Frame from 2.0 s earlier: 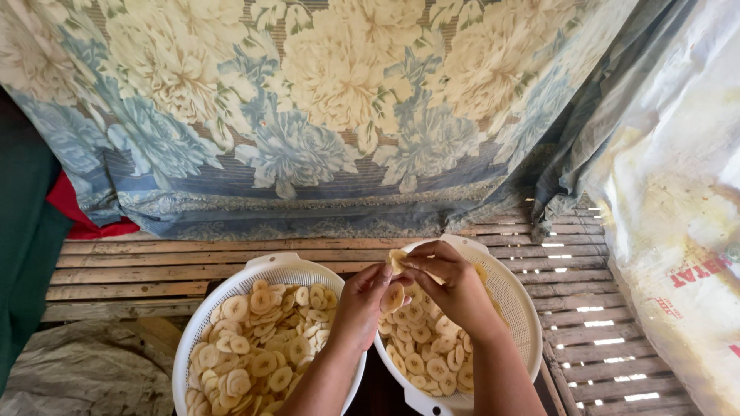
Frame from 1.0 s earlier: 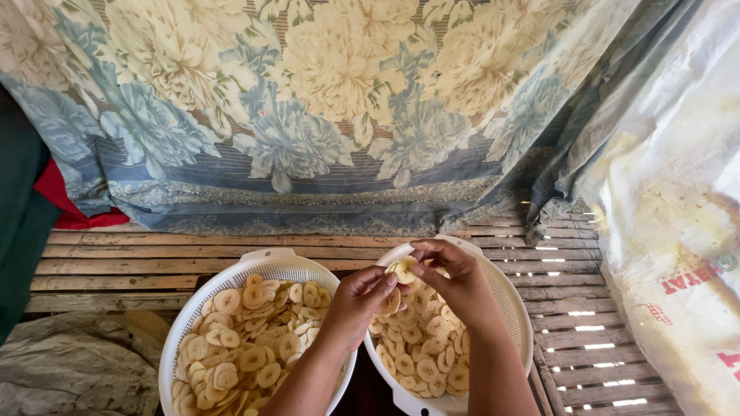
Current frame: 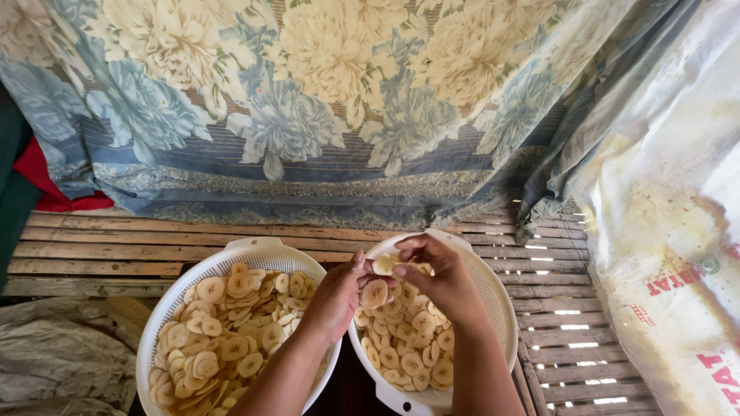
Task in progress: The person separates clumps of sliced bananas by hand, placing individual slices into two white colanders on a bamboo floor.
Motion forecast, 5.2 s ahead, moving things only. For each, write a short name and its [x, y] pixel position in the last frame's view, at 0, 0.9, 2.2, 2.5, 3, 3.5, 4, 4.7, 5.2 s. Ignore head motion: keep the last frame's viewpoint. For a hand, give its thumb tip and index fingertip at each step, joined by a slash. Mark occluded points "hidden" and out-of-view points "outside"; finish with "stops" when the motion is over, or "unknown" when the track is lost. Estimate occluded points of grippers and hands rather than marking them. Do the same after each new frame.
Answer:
clump of banana slices: hidden hidden hidden hidden hidden [250, 285] [251, 286] [361, 249] [375, 257]
left hand: [357, 255]/[386, 262] [378, 286]/[372, 237] [382, 275]/[383, 268] [384, 271]/[386, 267] [242, 280]/[244, 274] [229, 293]/[222, 279] [228, 300]/[239, 286] [358, 245]/[358, 237] [369, 258]/[366, 250]
right hand: [398, 271]/[400, 257] [404, 266]/[397, 256] [400, 275]/[399, 268] [412, 269]/[410, 260] [436, 248]/[430, 244] [431, 247]/[424, 243] [430, 250]/[424, 245] [394, 270]/[392, 252] [411, 263]/[407, 253]

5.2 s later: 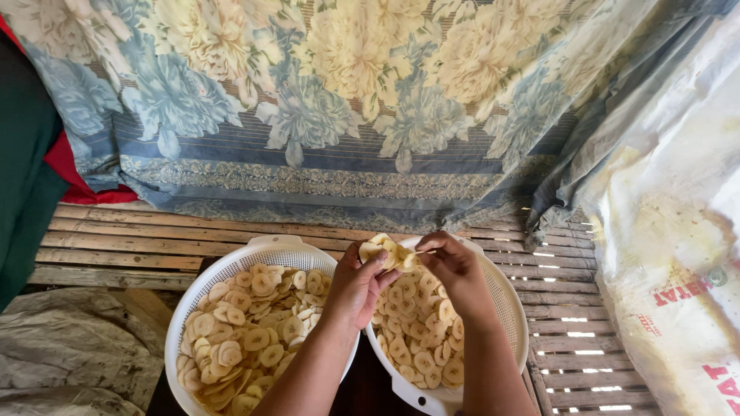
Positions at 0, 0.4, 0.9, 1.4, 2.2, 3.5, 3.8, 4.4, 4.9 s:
clump of banana slices: [388, 253] [386, 252] [387, 253] [386, 253] [400, 256] stops
left hand: [384, 253]/[381, 245] [384, 254]/[379, 246] [385, 255]/[382, 244] [386, 254]/[382, 242] [393, 257]/[395, 248] [391, 259]/[403, 237] [386, 254]/[401, 238] [391, 256]/[402, 243] [404, 266]/[406, 245]
right hand: [423, 259]/[420, 250] [448, 257]/[450, 244] [447, 263]/[452, 250] [451, 269]/[458, 245] [412, 268]/[414, 248] [439, 247]/[426, 254] [401, 278]/[403, 254] [433, 250]/[431, 253] [421, 250]/[417, 242]

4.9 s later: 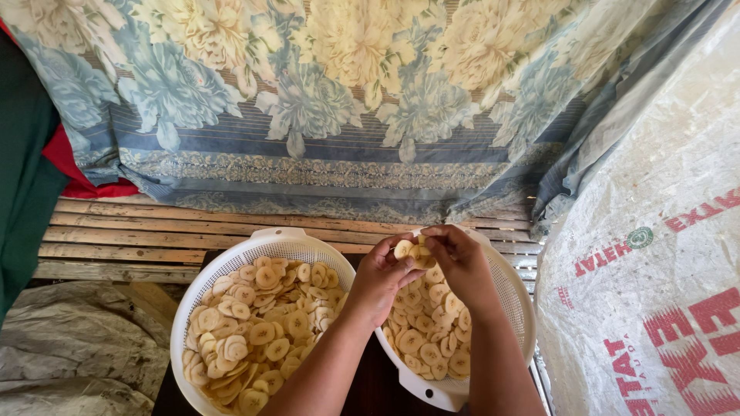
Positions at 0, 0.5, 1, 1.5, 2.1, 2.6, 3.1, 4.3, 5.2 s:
left hand: [412, 259]/[414, 238] [401, 248]/[407, 241] [400, 247]/[411, 246] [404, 250]/[411, 253] [395, 255]/[402, 241] [405, 266]/[407, 237] [405, 257]/[401, 227] [406, 253]/[401, 230] [408, 254]/[406, 233]
right hand: [429, 244]/[425, 236] [413, 263]/[413, 240] [437, 247]/[435, 245] [465, 249]/[460, 245] [426, 274]/[420, 250] [422, 262]/[420, 250] [447, 247]/[447, 245] [438, 253]/[436, 247] [456, 260]/[458, 255]

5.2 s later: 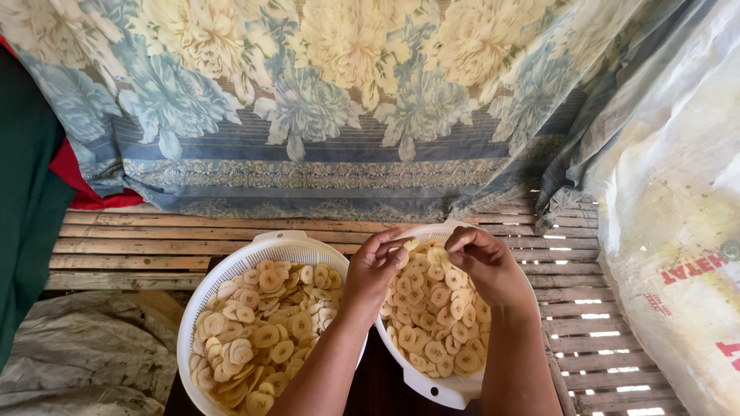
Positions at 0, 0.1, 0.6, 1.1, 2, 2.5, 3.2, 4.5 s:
clump of banana slices: [408, 247] [408, 249] [424, 249] [413, 251] [426, 252] hidden hidden hidden
clump of banana slices: hidden hidden hidden hidden hidden [321, 315] [333, 308] [325, 259]
left hand: [404, 253]/[401, 232] [404, 253]/[402, 231] [405, 253]/[403, 234] [400, 246]/[404, 228] [383, 268]/[386, 250] [316, 335]/[306, 299] [340, 325]/[336, 286] [333, 252]/[317, 227]
right hand: [452, 258]/[453, 252] [460, 263]/[458, 256] [437, 254]/[433, 255] [428, 256]/[429, 244] [434, 252]/[433, 245] [442, 245]/[440, 240] [438, 244]/[434, 241] [399, 258]/[394, 245]

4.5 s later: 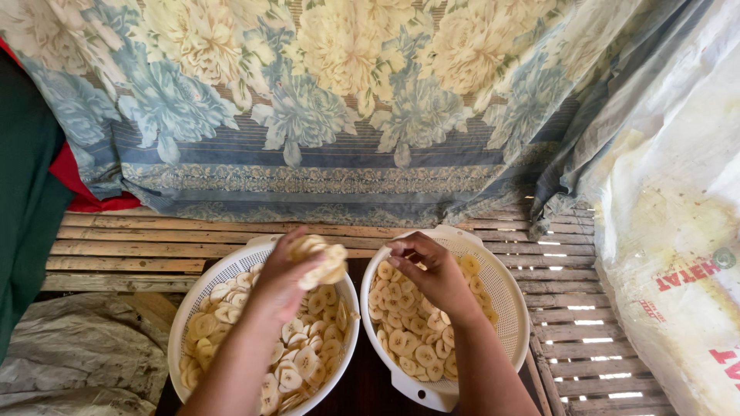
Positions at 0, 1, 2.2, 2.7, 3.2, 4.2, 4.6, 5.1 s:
clump of banana slices: [318, 261] [392, 261] [387, 248] [392, 251] [384, 244] [389, 250] [395, 255] [381, 242]
left hand: [325, 255]/[310, 229] [378, 244]/[376, 232] [382, 248]/[367, 222] [386, 251]/[374, 225] [378, 256]/[369, 220] [388, 251]/[370, 223] [395, 252]/[383, 226] [372, 245]/[369, 221]
right hand: [391, 261]/[386, 248] [408, 255]/[404, 243] [417, 246]/[412, 235] [416, 250]/[411, 228] [395, 269]/[396, 245] [430, 249]/[415, 240] [417, 245]/[413, 235] [386, 270]/[389, 245]

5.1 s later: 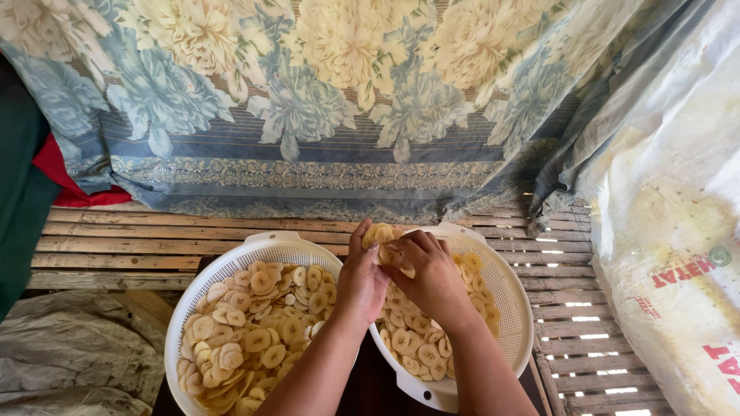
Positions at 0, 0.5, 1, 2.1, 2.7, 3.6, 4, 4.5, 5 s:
clump of banana slices: [383, 240] [390, 247] [400, 255] [400, 252] [406, 255] [403, 260] [407, 265] [388, 247] [379, 240]
left hand: [373, 244]/[370, 219] [371, 241]/[371, 219] [387, 249]/[385, 227] [380, 245]/[395, 235] [393, 250]/[403, 237] [384, 250]/[398, 238] [396, 255]/[409, 243] [381, 246]/[380, 226] [389, 250]/[370, 218]
right hand: [388, 270]/[392, 244] [426, 243]/[419, 236] [413, 254]/[415, 241] [422, 251]/[422, 242] [424, 243]/[418, 238] [423, 249]/[417, 248] [415, 256]/[409, 242] [434, 249]/[430, 241] [447, 237]/[435, 240]

